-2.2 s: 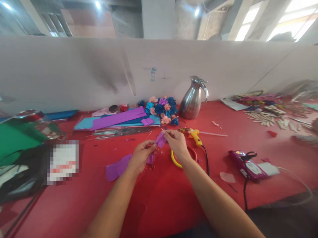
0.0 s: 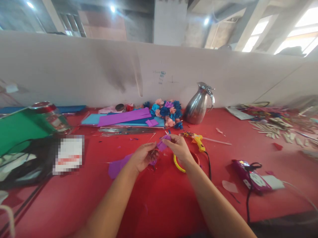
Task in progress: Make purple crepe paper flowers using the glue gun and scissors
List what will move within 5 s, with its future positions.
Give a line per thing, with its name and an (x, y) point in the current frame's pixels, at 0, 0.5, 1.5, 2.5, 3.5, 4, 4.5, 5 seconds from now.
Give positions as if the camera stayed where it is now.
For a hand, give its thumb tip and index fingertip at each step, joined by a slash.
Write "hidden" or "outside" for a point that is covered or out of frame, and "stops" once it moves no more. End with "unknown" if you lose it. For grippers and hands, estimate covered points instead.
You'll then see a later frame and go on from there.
right hand: (162, 139)/(162, 142) (163, 140)/(162, 142) (163, 143)/(162, 140) (162, 146)/(163, 140) (162, 144)/(163, 138) stops

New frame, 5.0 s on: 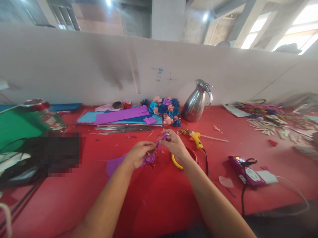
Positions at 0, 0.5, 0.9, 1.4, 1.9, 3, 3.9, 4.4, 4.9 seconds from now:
thin stick with purple crepe paper wrap: (161, 139) (161, 139) (161, 139) (160, 139) (160, 139) (153, 134) (151, 135) stops
left hand: (159, 145)/(158, 146) (160, 146)/(157, 147) (159, 147)/(156, 147) (159, 146)/(156, 147) (160, 147)/(157, 147) (156, 142)/(154, 141) stops
right hand: (160, 141)/(162, 134) (159, 141)/(161, 134) (159, 142)/(161, 134) (159, 141)/(161, 134) (159, 142)/(161, 134) (159, 140)/(161, 134) (151, 147)/(150, 149) stops

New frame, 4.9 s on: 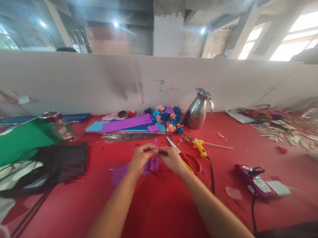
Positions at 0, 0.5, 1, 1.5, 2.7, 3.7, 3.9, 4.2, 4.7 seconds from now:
thin stick with purple crepe paper wrap: (156, 144) (156, 142) (160, 142) (162, 141) (161, 140) (130, 133) (130, 132) (134, 134) (132, 136)
purple crepe paper petal: hidden hidden hidden hidden hidden (135, 178) (135, 178) (137, 182) (141, 171)
left hand: (159, 151)/(156, 150) (158, 149)/(157, 149) (160, 148)/(159, 148) (159, 148)/(160, 146) (160, 148)/(159, 148) (134, 139)/(130, 141) (135, 139)/(131, 141) (137, 141)/(134, 143) (140, 143)/(139, 143)
right hand: (155, 154)/(153, 156) (157, 152)/(156, 152) (159, 148)/(157, 148) (158, 147)/(162, 142) (159, 147)/(160, 145) (139, 182)/(139, 180) (139, 182)/(138, 186) (151, 159)/(149, 163) (144, 171)/(145, 174)

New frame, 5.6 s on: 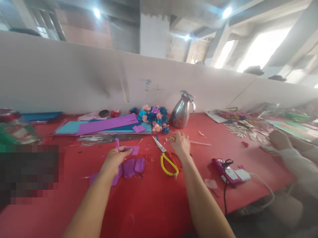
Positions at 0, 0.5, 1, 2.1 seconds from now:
yellow hot glue gun: (181, 139) (182, 134) (151, 143) (147, 148)
left hand: (135, 150)/(132, 149) (133, 150)/(130, 150) (129, 153)/(125, 152) unknown
right hand: (170, 140)/(171, 138) (176, 140)/(178, 142) (149, 150)/(151, 150) (146, 153)/(150, 151)

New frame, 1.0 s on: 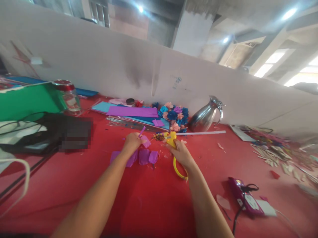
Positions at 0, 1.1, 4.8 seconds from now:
yellow hot glue gun: (170, 138) (164, 142) (165, 142)

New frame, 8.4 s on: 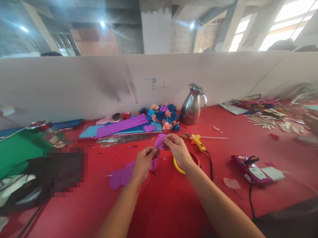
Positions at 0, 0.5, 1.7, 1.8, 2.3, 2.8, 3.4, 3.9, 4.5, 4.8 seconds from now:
right hand: (163, 138)/(165, 140) (163, 139)/(165, 141) (167, 136)/(167, 140) (167, 136)/(167, 140) (165, 141)/(162, 141) (163, 142)/(160, 141) (162, 143)/(161, 144) (159, 144)/(159, 146) stops

